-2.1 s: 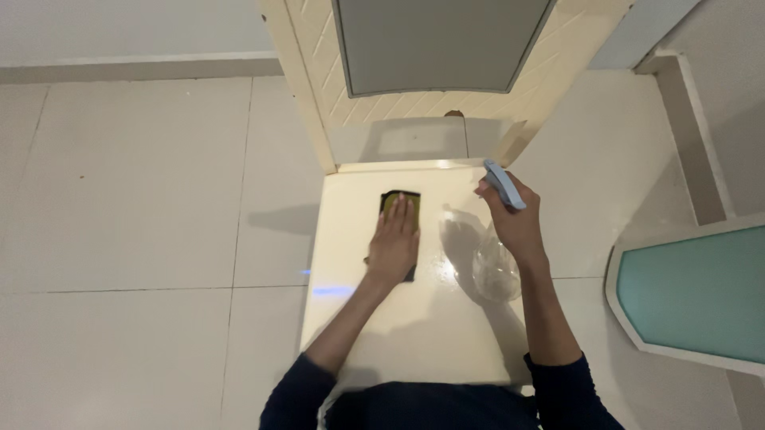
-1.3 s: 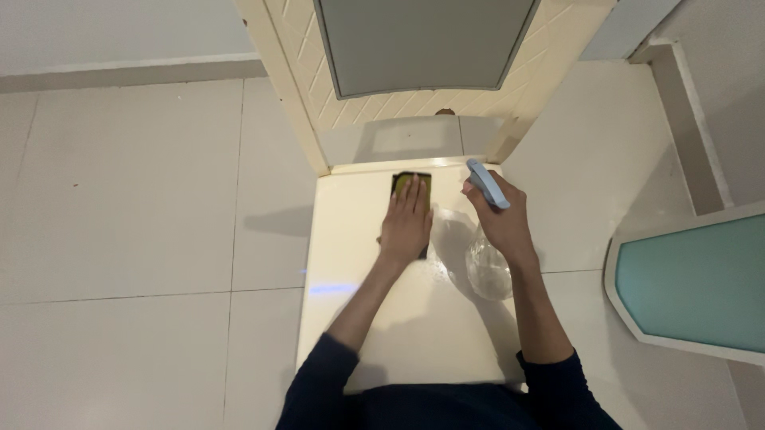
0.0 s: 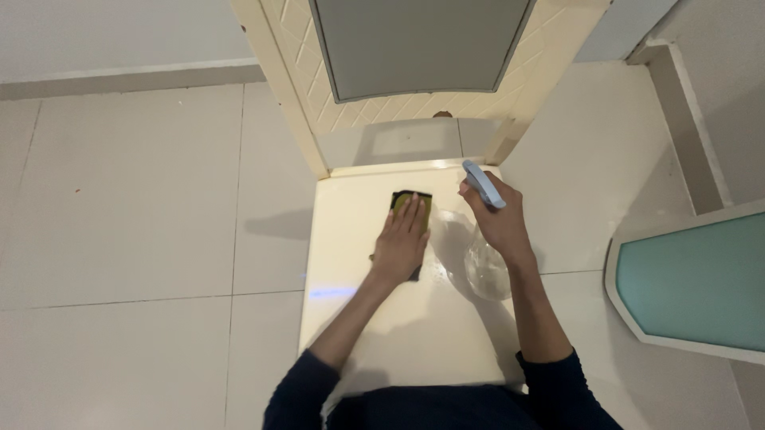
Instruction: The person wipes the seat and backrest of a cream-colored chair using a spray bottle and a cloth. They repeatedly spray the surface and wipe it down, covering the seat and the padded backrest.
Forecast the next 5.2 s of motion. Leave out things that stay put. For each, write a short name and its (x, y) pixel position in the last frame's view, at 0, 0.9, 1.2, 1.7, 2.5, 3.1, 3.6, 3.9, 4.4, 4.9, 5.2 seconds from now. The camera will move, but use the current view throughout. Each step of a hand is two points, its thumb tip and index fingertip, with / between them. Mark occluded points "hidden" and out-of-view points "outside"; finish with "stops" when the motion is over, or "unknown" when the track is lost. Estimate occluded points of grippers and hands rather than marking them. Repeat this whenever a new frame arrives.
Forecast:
olive green cloth with black trim: (405, 231) (409, 193) (413, 201) (410, 223) (410, 196) (377, 224) (369, 216) (349, 199) (361, 196) (456, 184) (446, 188)
clear spray bottle with blue nozzle: (486, 241) (489, 239) (488, 240) (487, 240) (485, 241) (485, 241) (485, 241) (485, 242) (500, 244) (508, 245) (508, 246)
left hand: (427, 232)/(420, 201) (431, 189)/(422, 161) (435, 203)/(425, 173) (432, 225)/(422, 194) (433, 192)/(421, 163) (396, 223)/(384, 193) (390, 214)/(374, 188) (368, 188)/(344, 169) (373, 183)/(373, 171) (474, 179)/(479, 157) (467, 182)/(463, 163)
right hand: (465, 189)/(465, 186) (468, 187)/(466, 187) (467, 188)/(467, 185) (466, 188)/(465, 187) (462, 187)/(465, 185) (463, 187)/(462, 184) (460, 187)/(460, 186) (462, 188)/(460, 185) (499, 184)/(493, 183) (514, 180)/(508, 179) (507, 180)/(500, 182)

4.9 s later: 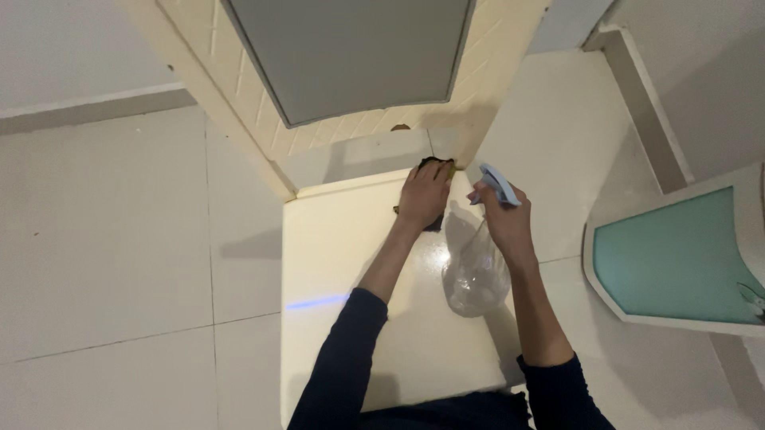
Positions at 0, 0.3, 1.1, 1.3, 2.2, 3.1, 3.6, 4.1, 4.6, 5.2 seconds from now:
olive green cloth with black trim: (429, 191) (420, 196) (325, 215) (330, 249) (366, 266) (390, 248) (365, 222) (383, 252) (373, 216) (373, 254)
clear spray bottle with blue nozzle: (484, 248) (484, 250) (467, 250) (468, 251) (471, 251) (473, 252) (474, 253) (468, 254) stops
left hand: (446, 184)/(449, 163) (439, 189)/(434, 170) (339, 202)/(317, 186) (349, 238)/(326, 215) (389, 263)/(373, 233) (410, 245)/(401, 215) (378, 212)/(366, 185) (398, 249)/(391, 220) (389, 208)/(378, 181) (391, 251)/(388, 223)
right hand: (483, 185)/(477, 183) (475, 186)/(470, 187) (436, 199)/(436, 194) (440, 197)/(440, 192) (448, 194)/(447, 192) (450, 198)/(448, 191) (451, 197)/(449, 190) (441, 203)/(440, 198) stops

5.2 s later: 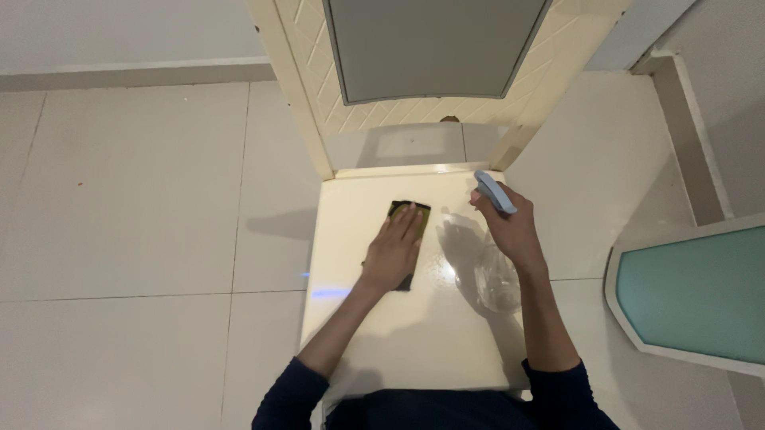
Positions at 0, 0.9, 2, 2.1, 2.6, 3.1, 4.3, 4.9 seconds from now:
olive green cloth with black trim: (400, 241) (400, 244) (358, 232) (342, 224) (369, 222) (340, 211) (427, 222) (420, 218)
clear spray bottle with blue nozzle: (497, 251) (498, 251) (500, 250) (499, 250) (498, 248) (498, 250) (480, 259) (420, 251)
left hand: (418, 241)/(418, 212) (421, 244)/(422, 215) (376, 227)/(366, 199) (359, 219)/(347, 192) (387, 218)/(377, 193) (356, 201)/(336, 179) (447, 228)/(441, 198) (432, 250)/(425, 194)
right hand: (478, 196)/(475, 193) (481, 195)/(478, 192) (482, 196)/(480, 191) (481, 195)/(479, 191) (479, 194)/(476, 192) (472, 194)/(474, 196) (473, 201)/(467, 196) (422, 220)/(430, 184)

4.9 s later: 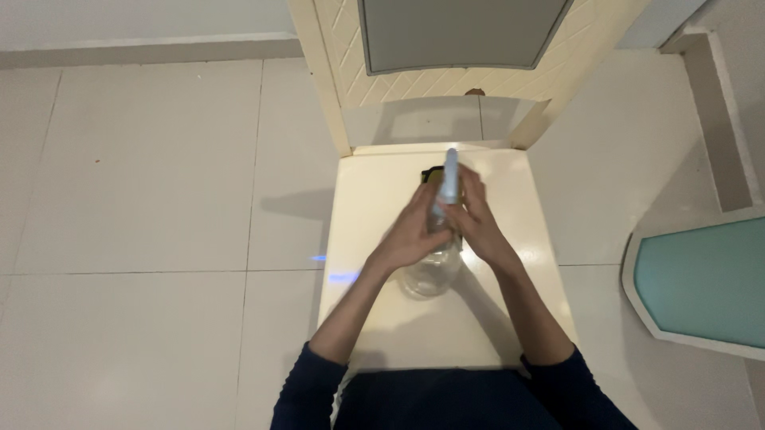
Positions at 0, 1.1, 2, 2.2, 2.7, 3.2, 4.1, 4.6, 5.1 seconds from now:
olive green cloth with black trim: (439, 201) (462, 242) (498, 233) (503, 197) (513, 226) (504, 178) (505, 185) (524, 241) (503, 180)
clear spray bottle with blue nozzle: (438, 234) (375, 218) (424, 221) (429, 220) (444, 212) (449, 213) stops
left hand: (451, 234)/(444, 177) (393, 195)/(389, 162) (449, 203)/(446, 164) (454, 203)/(450, 165) (470, 198)/(469, 162) (474, 198)/(473, 162) stops
right hand: (441, 202)/(450, 166) (443, 259)/(460, 218) (483, 233)/(503, 203) (487, 190)/(513, 165) (504, 220)/(538, 204) (502, 162)/(516, 162) (505, 166)/(516, 170) (519, 232)/(541, 221) (498, 169)/(517, 160)

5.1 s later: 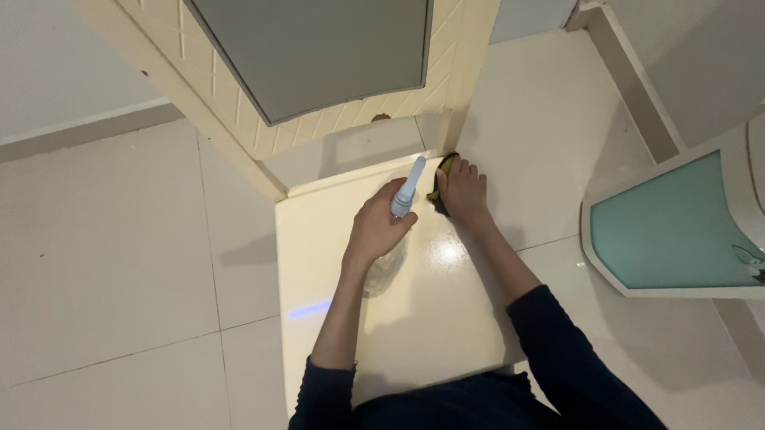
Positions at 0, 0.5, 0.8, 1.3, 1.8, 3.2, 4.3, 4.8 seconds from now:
olive green cloth with black trim: (447, 184) (476, 246) (451, 201) (477, 239) (453, 201) (416, 247) (422, 264) (392, 199)
clear spray bottle with blue nozzle: (391, 236) (389, 234) (390, 235) (390, 235) (393, 235) (354, 257) (312, 268) (306, 268)
left hand: (411, 216)/(407, 180) (410, 217)/(406, 182) (411, 216)/(404, 179) (411, 216)/(403, 179) (413, 220)/(404, 183) (369, 233)/(353, 197) (321, 240)/(303, 209) (314, 238)/(302, 212)
right hand: (439, 174)/(456, 161) (465, 244)/(490, 219) (443, 196)/(467, 172) (469, 231)/(487, 219) (448, 183)/(462, 178) (404, 266)/(403, 227) (408, 282)/(404, 242) (368, 205)/(378, 170)

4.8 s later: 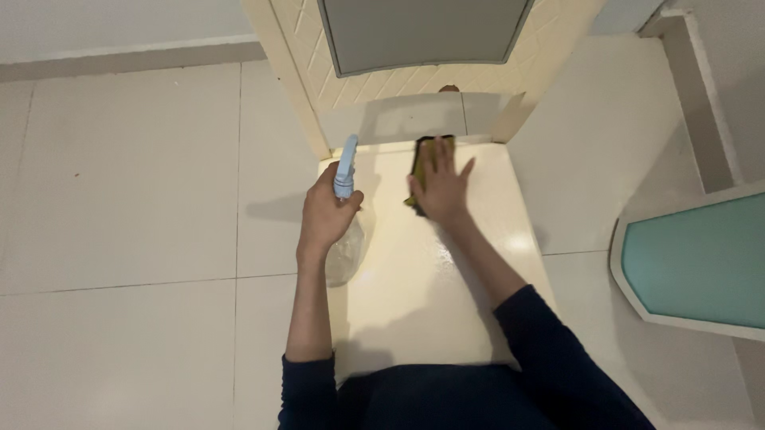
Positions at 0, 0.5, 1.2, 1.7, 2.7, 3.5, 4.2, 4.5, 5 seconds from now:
olive green cloth with black trim: (432, 174) (468, 235) (409, 221) (457, 181) (447, 185) (470, 208) (422, 223) (468, 205) (414, 200)
right hand: (407, 176)/(422, 142) (449, 249)/(458, 208) (393, 240)/(399, 201) (443, 180)/(449, 150) (431, 188)/(439, 157) (451, 212)/(463, 178) (406, 236)/(412, 199) (447, 212)/(459, 175) (395, 211)/(406, 175)

